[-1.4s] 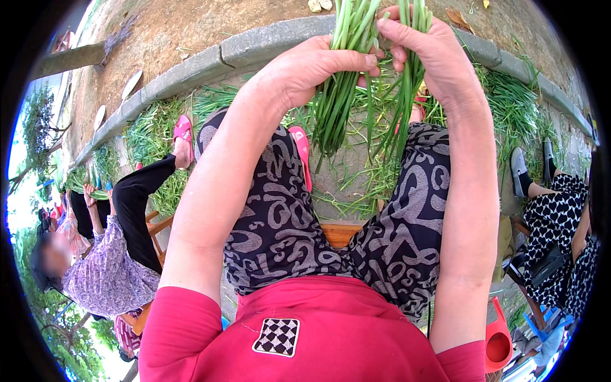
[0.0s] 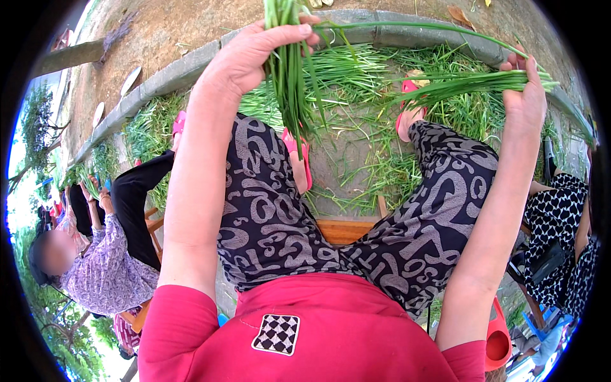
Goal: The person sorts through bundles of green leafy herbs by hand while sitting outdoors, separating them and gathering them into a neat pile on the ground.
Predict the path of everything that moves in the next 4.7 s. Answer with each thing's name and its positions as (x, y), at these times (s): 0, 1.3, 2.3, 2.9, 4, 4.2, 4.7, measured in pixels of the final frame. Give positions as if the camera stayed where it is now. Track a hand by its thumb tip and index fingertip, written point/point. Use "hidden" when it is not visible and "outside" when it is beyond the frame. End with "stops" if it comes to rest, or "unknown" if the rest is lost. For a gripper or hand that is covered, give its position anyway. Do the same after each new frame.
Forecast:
bunch of green chives: (288, 65) (336, 60) (279, 62) (338, 59) (289, 65) (283, 63) (268, 59)
bunch of green chives: (473, 83) (407, 64) (473, 85) (420, 65) (456, 82) (460, 87) (477, 85)
left hand: (308, 28)/(315, 21) (372, 57)/(371, 49) (296, 31)/(294, 26) (375, 50)/(371, 43) (325, 54)/(323, 46) (313, 47)/(314, 41) (277, 28)/(280, 22)
right hand: (529, 57)/(524, 54) outside (531, 70)/(527, 68) outside/(412, 2) (505, 37)/(505, 37) (515, 49)/(515, 49) (524, 54)/(523, 55)

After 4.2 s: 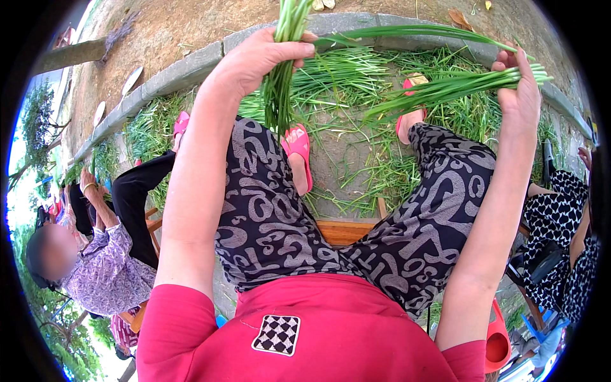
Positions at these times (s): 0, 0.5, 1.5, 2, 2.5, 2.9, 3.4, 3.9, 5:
bunch of green chives: (284, 62) (269, 58) (330, 53) (300, 59) (269, 60) (256, 61) (308, 50) (328, 53) (296, 59)
bunch of green chives: (460, 88) (478, 85) (418, 56) (456, 75) (472, 69) (485, 76) (427, 68) (417, 60) (455, 83)
left hand: (314, 47)/(315, 41) (278, 27)/(281, 22) (364, 45)/(365, 38) (330, 59)/(330, 52) (298, 37)/(290, 32) (272, 18)/(265, 15) (342, 23)/(341, 15) (369, 37)/(364, 25) (328, 47)/(328, 40)
right hand: (515, 49)/(515, 49) (524, 54)/(523, 55) outside (512, 34)/(508, 35) (542, 75)/(531, 64) (545, 74)/(537, 71) (413, 2)/(413, 6) outside (486, 25)/(481, 30)

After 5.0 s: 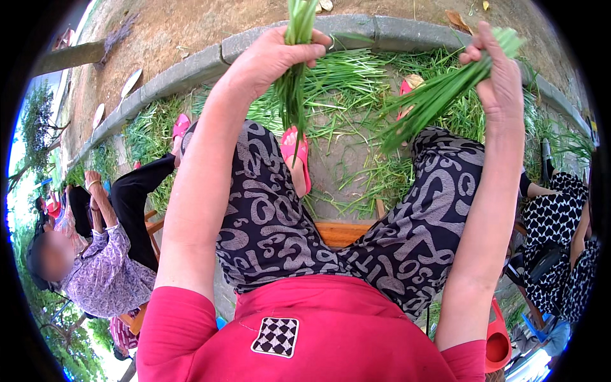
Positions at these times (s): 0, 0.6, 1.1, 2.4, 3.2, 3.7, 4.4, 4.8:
bunch of green chives: (295, 62) (340, 43) (315, 52) (324, 37) (306, 48) (258, 50) (294, 46) (318, 42)
bunch of green chives: (453, 86) (397, 66) (423, 67) (387, 48) (426, 59) (459, 70) (411, 70) (392, 54)
left hand: (326, 51)/(327, 44) (367, 53)/(371, 45) (339, 55)/(338, 49) (347, 30)/(351, 21) (334, 49)/(338, 41) (280, 41)/(285, 35) (323, 37)/(317, 31) (354, 47)/(351, 37)
right hand: (483, 28)/(479, 33) (363, 12)/(359, 12) (436, 0)/(434, 3) outside (458, 4)/(455, 8) (519, 50)/(511, 47) (409, 1)/(407, 7) outside/(382, 3)

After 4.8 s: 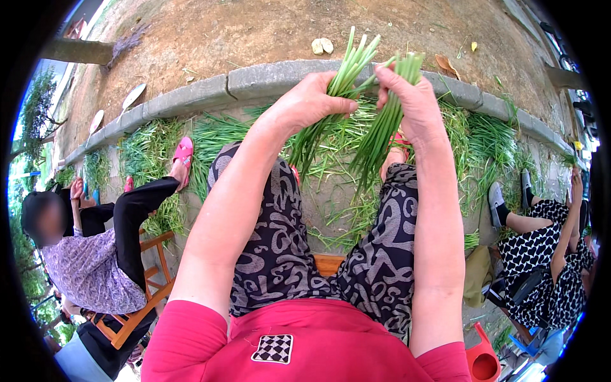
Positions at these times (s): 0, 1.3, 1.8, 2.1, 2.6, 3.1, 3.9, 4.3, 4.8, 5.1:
bunch of green chives: (329, 100) (267, 101) (290, 106) (319, 104) (337, 106) (326, 106) (263, 111) (275, 104) (330, 109) (334, 107)
bunch of green chives: (388, 117) (449, 122) (444, 122) (412, 115) (392, 111) (402, 115) (448, 127) (435, 124) (382, 118) (383, 118)
left hand: (358, 108)/(356, 97) (285, 106)/(285, 101) (312, 104)/(313, 99) (347, 102)/(347, 97) (366, 108)/(365, 104) (357, 107)/(357, 100) (283, 103)/(283, 98) (297, 98)/(298, 94) (359, 103)/(358, 101) (363, 105)/(362, 102)
right hand: (381, 70)/(385, 71) (504, 113)/(501, 117) (487, 93)/(486, 95) (424, 67)/(422, 68) (379, 68)/(381, 70) (420, 61)/(421, 64) (505, 110)/(499, 112) (485, 93)/(477, 95) (378, 72)/(377, 68) (384, 69)/(386, 69)

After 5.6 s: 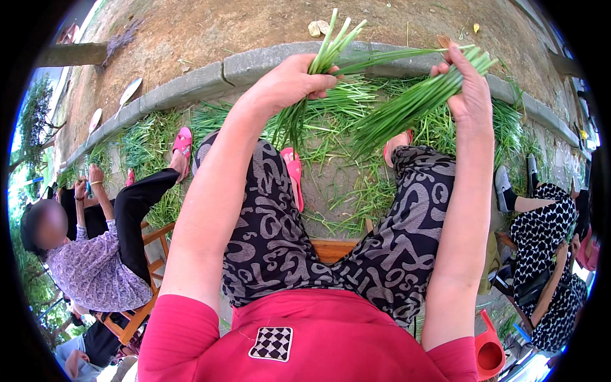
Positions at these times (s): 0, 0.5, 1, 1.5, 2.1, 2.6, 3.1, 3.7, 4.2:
bunch of green chives: (307, 84) (263, 81) (313, 72) (339, 73) (305, 75) (260, 80) (324, 74) (311, 73) (308, 71)
bunch of green chives: (425, 97) (457, 118) (408, 98) (386, 90) (428, 99) (451, 109) (387, 97) (411, 91) (433, 97)
left hand: (338, 81)/(337, 75) (288, 71)/(291, 68) (339, 71)/(341, 67) (365, 78)/(367, 74) (332, 77)/(332, 73) (283, 66)/(286, 65) (355, 68)/(359, 65) (340, 68)/(342, 65) (335, 60)/(340, 57)
right hand: (453, 47)/(453, 48) (508, 89)/(507, 92) (425, 44)/(420, 44) (381, 39)/(381, 41) (469, 53)/(466, 55) (507, 85)/(504, 86) (392, 40)/(385, 41) (452, 44)/(447, 42) (440, 48)/(439, 50)

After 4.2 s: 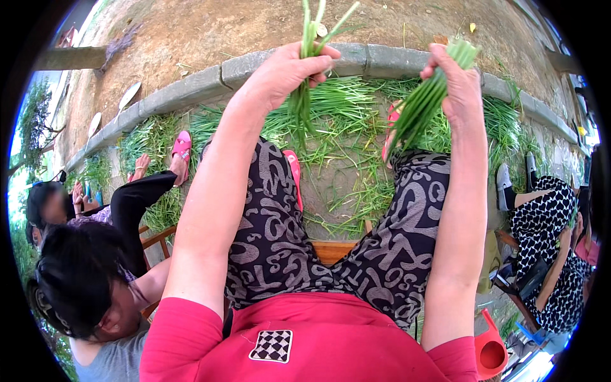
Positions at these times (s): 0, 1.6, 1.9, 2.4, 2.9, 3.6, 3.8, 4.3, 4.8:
bunch of green chives: (305, 72) (254, 76) (301, 66) (326, 65) (269, 74) (310, 72) (342, 66) (312, 68) (250, 81)
bunch of green chives: (430, 95) (421, 93) (375, 88) (380, 80) (420, 94) (388, 97) (370, 100) (413, 96) (445, 112)
left hand: (331, 60)/(336, 57) (268, 48)/(274, 42) (329, 58)/(333, 54) (350, 69)/(351, 69) (295, 69)/(298, 64) (341, 74)/(344, 70) (360, 81)/(362, 79) (336, 78)/(339, 78) (275, 77)/(282, 75)
right hand: (435, 46)/(434, 49) (457, 47)/(456, 49) (364, 42)/(363, 40) (376, 32)/(378, 31) (466, 51)/(463, 49) (392, 40)/(385, 40) (374, 40)/(370, 39) (444, 45)/(438, 40) (501, 81)/(498, 76)

